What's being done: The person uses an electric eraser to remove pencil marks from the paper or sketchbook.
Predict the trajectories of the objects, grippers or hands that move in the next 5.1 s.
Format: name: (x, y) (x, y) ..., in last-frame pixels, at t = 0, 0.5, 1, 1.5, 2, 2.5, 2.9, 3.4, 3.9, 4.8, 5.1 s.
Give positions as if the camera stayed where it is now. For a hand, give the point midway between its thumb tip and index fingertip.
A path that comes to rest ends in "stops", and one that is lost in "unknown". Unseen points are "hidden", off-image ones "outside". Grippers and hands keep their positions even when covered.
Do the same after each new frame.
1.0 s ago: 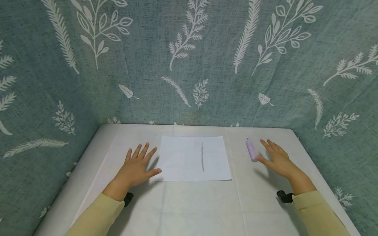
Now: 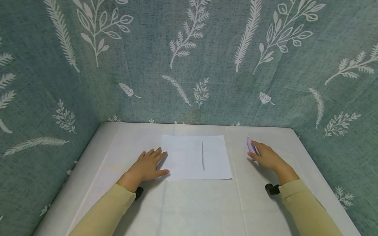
lilac electric eraser: (252, 148) (251, 149) (250, 148) (249, 147) (250, 151) (253, 152) (253, 152) (246, 156) (238, 158) (224, 165) (220, 168)
right hand: (244, 147) (243, 148) (245, 148) (245, 148) (245, 151) (246, 152) (246, 152) (239, 156) (229, 159) (217, 167) (215, 170)

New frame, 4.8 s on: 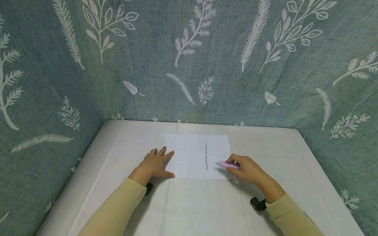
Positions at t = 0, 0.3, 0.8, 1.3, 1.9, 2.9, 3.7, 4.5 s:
lilac electric eraser: (228, 165) (225, 168) (222, 169) (220, 169) stops
right hand: (221, 167) (219, 170) (216, 170) stops

